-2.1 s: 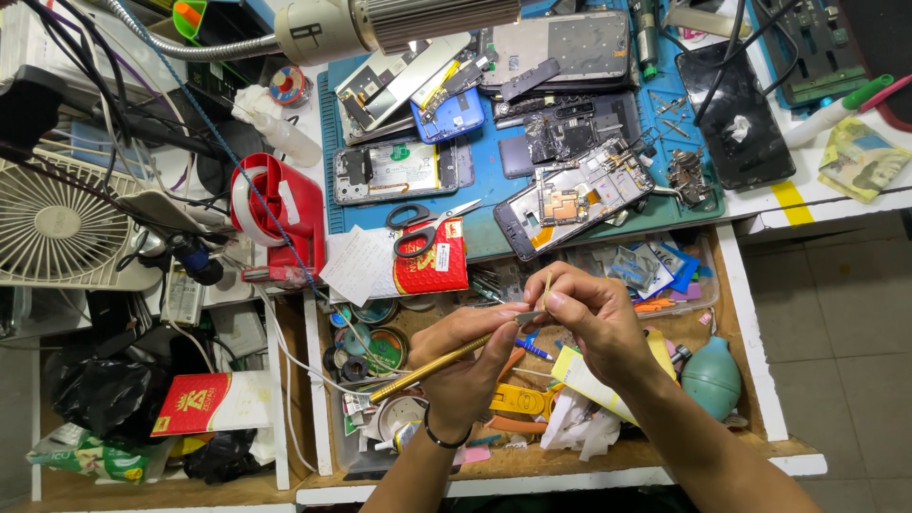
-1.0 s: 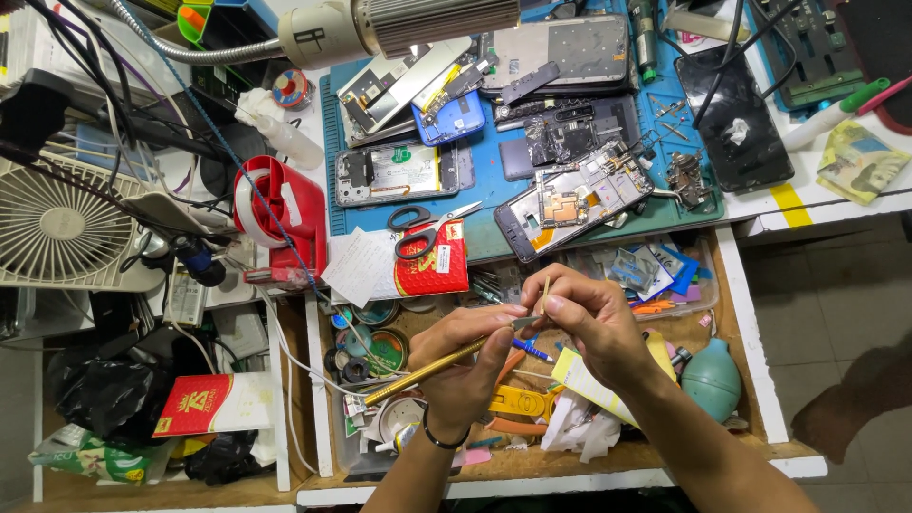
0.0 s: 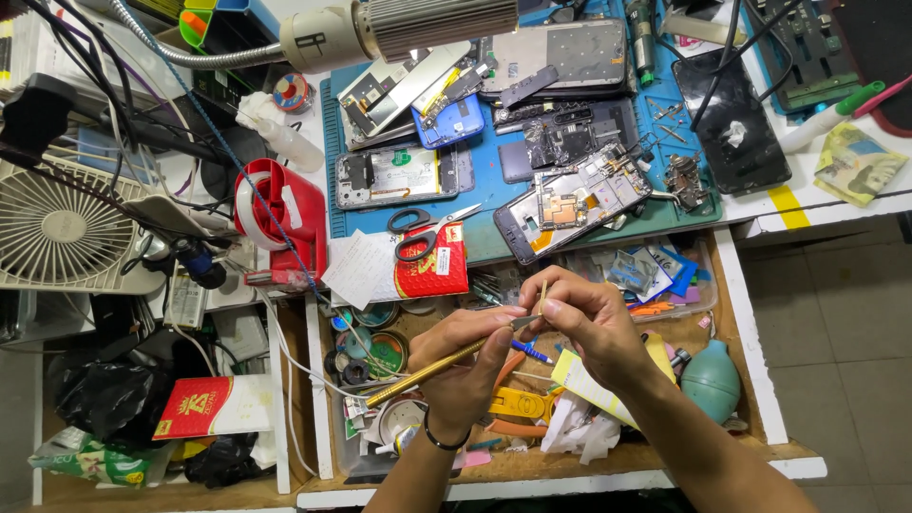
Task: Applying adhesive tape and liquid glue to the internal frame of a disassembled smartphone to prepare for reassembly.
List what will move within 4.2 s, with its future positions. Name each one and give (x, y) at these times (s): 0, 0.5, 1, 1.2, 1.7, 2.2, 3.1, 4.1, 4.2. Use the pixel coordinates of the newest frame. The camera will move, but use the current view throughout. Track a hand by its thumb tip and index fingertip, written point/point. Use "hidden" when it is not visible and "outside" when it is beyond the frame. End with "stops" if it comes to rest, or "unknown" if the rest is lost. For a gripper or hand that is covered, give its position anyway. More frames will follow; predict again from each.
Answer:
gold-handled craft knife: (439, 366) (439, 366) (433, 362) (432, 362) (436, 363) (466, 377) (416, 356) (500, 291) (500, 289)
left hand: (510, 329)/(509, 323) (507, 330)/(508, 322) (500, 326)/(503, 320) (498, 326)/(501, 320) (500, 328)/(501, 320) (524, 339)/(510, 303) (476, 310)/(470, 304) (483, 321)/(489, 309) (490, 317)/(495, 300)
right hand: (544, 309)/(533, 332) (544, 308)/(528, 334) (537, 307)/(519, 340) (534, 308)/(526, 338) (534, 318)/(526, 338) (534, 311)/(531, 334) (542, 301)/(535, 323) (568, 274)/(554, 296) (544, 289)/(540, 315)

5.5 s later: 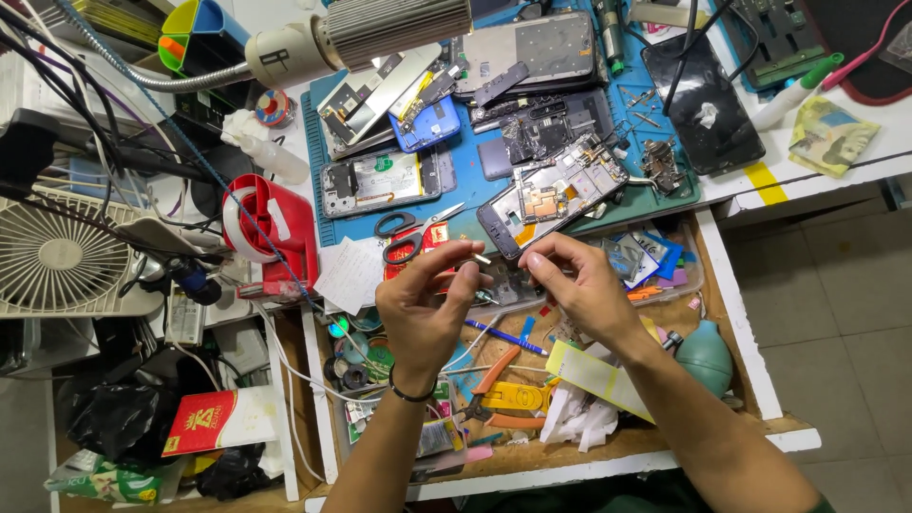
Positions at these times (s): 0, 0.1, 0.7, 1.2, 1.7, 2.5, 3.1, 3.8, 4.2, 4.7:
black phone frame with orange flex cable: (553, 198) (553, 198) (559, 192) (550, 199) (533, 217) (504, 271) (551, 249) (552, 281) (543, 305) (535, 303)
phone motherboard with copper shield: (540, 198) (540, 198) (540, 198) (524, 199) (544, 158) (519, 138) (535, 138) stops
left hand: (481, 265)/(475, 244) (485, 261)/(471, 227) (528, 251)/(496, 156) (525, 257)/(480, 175) (523, 266)/(469, 182) (494, 338)/(410, 265) (544, 325)/(435, 264) (463, 314)/(467, 304) (483, 309)/(443, 255) (486, 299)/(490, 289)
right hand: (529, 258)/(519, 266) (528, 260)/(518, 267) (578, 221)/(566, 235) (518, 237)/(535, 220) (534, 194)/(563, 189) (535, 166)/(545, 154) (579, 308)/(541, 235) (570, 259)/(506, 243) (562, 293)/(490, 273) (542, 273)/(497, 285)

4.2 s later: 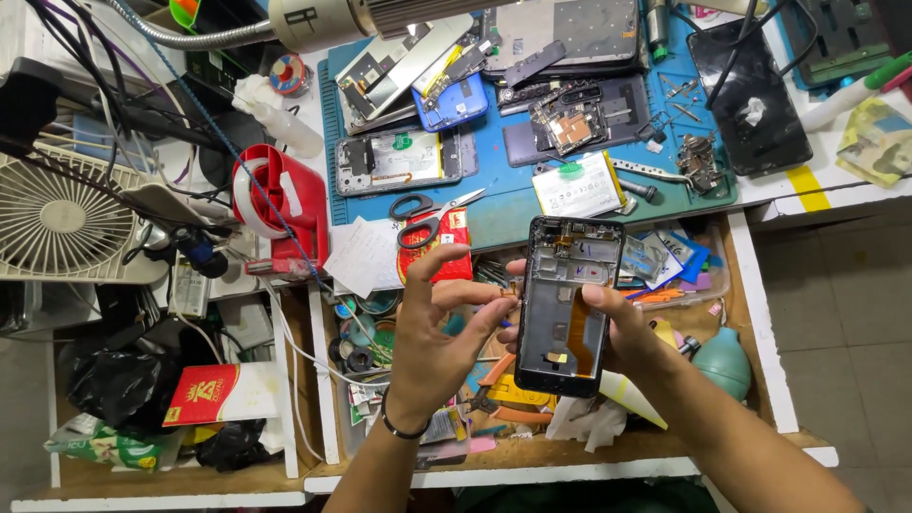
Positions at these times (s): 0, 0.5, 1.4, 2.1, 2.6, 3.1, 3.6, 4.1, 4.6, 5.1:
black phone frame with orange flex cable: (569, 305) (562, 303) (566, 307) (564, 311) (561, 311) (576, 310) (577, 313) (616, 284) (591, 309) (584, 324)
left hand: (509, 307)/(471, 247) (512, 296)/(518, 286) (517, 287)/(486, 252) (518, 288)/(498, 215) (517, 285)/(496, 219) (493, 268)/(480, 217) (487, 263)/(484, 206) (368, 313)/(366, 292) (429, 344)/(444, 329) (505, 287)/(506, 297)
right hand: (593, 295)/(514, 268) (574, 273)/(522, 281) (584, 288)/(526, 280) (555, 326)/(537, 298) (537, 334)/(536, 301) (589, 306)/(525, 264) (586, 312)/(515, 273) (629, 289)/(557, 240) (600, 315)/(551, 267) (590, 334)/(527, 297)

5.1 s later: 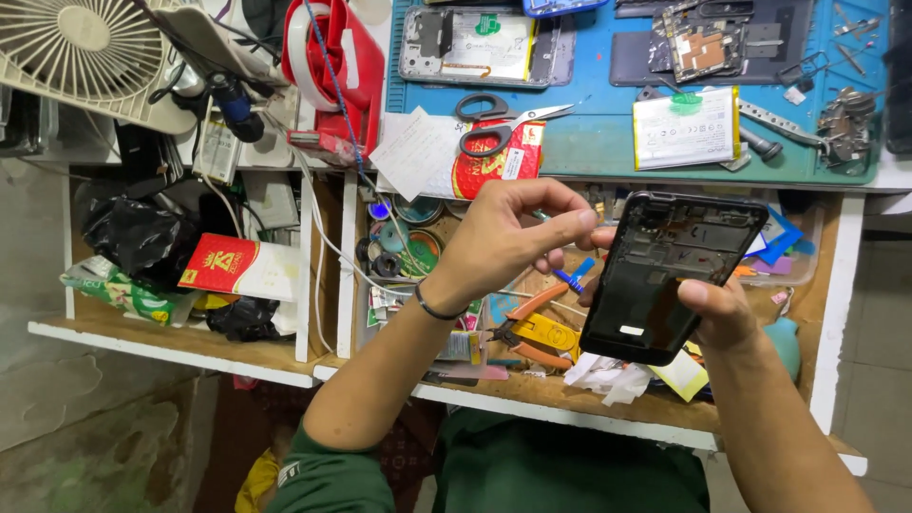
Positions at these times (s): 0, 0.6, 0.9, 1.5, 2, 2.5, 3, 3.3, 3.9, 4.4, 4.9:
black phone frame with orange flex cable: (670, 278) (723, 249) (758, 232) (775, 227) outside outside (909, 253) outside (774, 249) (814, 236) (844, 283)
yellow T-7000 glue tube: (462, 346) (462, 346) (450, 347) (424, 350) (425, 354) stops
yellow label sheet: (677, 370) (677, 370) (677, 370) (677, 370) (677, 370) (631, 352) (642, 346) (613, 262) (576, 277) stops
crumpled white tissue: (608, 376) (608, 376) (608, 376) (608, 376) (608, 376) (608, 376) (630, 350) (574, 311) (564, 296) (607, 314) (581, 364)
wooden drawer with white edges: (591, 302) (591, 302) (591, 302) (591, 302) (591, 302) (591, 302) (591, 302) (591, 302) (591, 302) (591, 302) (555, 307)
left hand: (595, 216)/(590, 229) (455, 311)/(448, 302) (404, 361)/(401, 349) (388, 348)/(373, 358) (521, 335)/(533, 316) (578, 346)/(589, 346) (608, 340)/(631, 331) (545, 265)/(591, 249) (610, 319)/(638, 307) (634, 344)/(679, 326) (644, 413)/(637, 420)
right hand: (681, 290)/(603, 236) (759, 251)/(653, 191) (823, 226)/(699, 162) (856, 227)/(728, 158) outside outside outside outside (848, 241)/(755, 169) (907, 239)/(819, 148) (866, 219)/(868, 227)

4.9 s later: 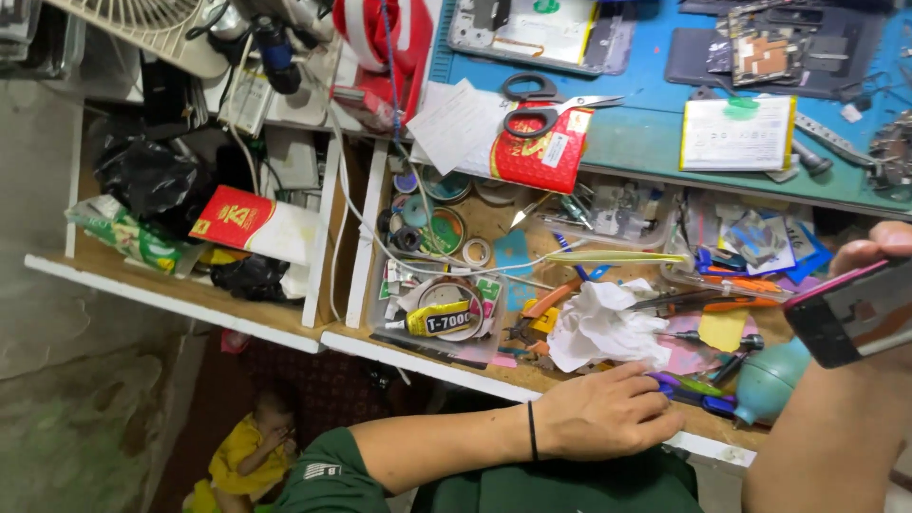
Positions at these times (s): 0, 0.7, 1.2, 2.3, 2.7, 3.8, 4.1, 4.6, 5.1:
black phone frame with orange flex cable: (872, 306) (837, 340) outside outside outside (838, 264) (837, 264) (812, 266) (802, 283)
gray glue tube: hidden hidden hidden (638, 242) (648, 220) (624, 241) (703, 217) (704, 227) (701, 247)
small white glue cap: hidden hidden hidden hidden hidden (608, 168) (711, 132) (692, 167) (690, 204)
wooden drawer with white edges: (591, 296) (570, 301) (588, 307) (751, 324) stops
left hand: (668, 411)/(659, 418) (638, 444)/(662, 454) (638, 482)/(662, 488) (617, 247)/(623, 225) (613, 212)/(615, 217) (628, 217)/(608, 173) (733, 196)/(694, 150) (661, 197)/(664, 175) (671, 213)/(678, 206)
right hand: (903, 246)/(907, 253) (874, 289)/(864, 289) outside outside outside outside/(840, 168) outside/(832, 166) (863, 263)/(767, 163) (841, 287)/(738, 200)

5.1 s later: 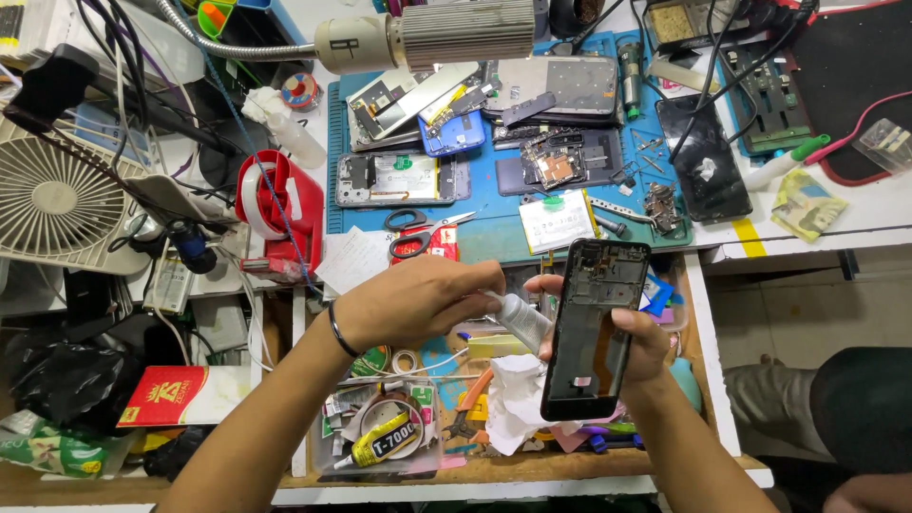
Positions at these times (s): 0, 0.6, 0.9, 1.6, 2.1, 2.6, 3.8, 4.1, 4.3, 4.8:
black phone frame with orange flex cable: (596, 329) (601, 328) (606, 332) (628, 313) (624, 311) (607, 319) (551, 323) (565, 319) (548, 332) (554, 327)
gray glue tube: (524, 322) (526, 325) (530, 329) (557, 299) (552, 293) (475, 281) (301, 346) (311, 327) (390, 343) (334, 341)
small white glue cap: (492, 298) hidden hidden (492, 238) (487, 246) stops
left hand: (493, 304)/(501, 297) (501, 288)/(487, 300) (507, 291)/(477, 311) (492, 241)/(476, 243) (522, 291)/(529, 266) (466, 280)/(481, 254) (294, 359)/(312, 317) (309, 335)/(328, 289) (401, 345)/(417, 310) (337, 347)/(346, 298)
right hand: (616, 325)/(540, 282) (635, 317)/(549, 271) (641, 321)/(553, 274) (675, 310)/(590, 248) (670, 311)/(589, 253) (649, 315)/(565, 252) (622, 288)/(502, 263) (615, 304)/(518, 258) (570, 326)/(497, 270) (636, 292)/(505, 266)

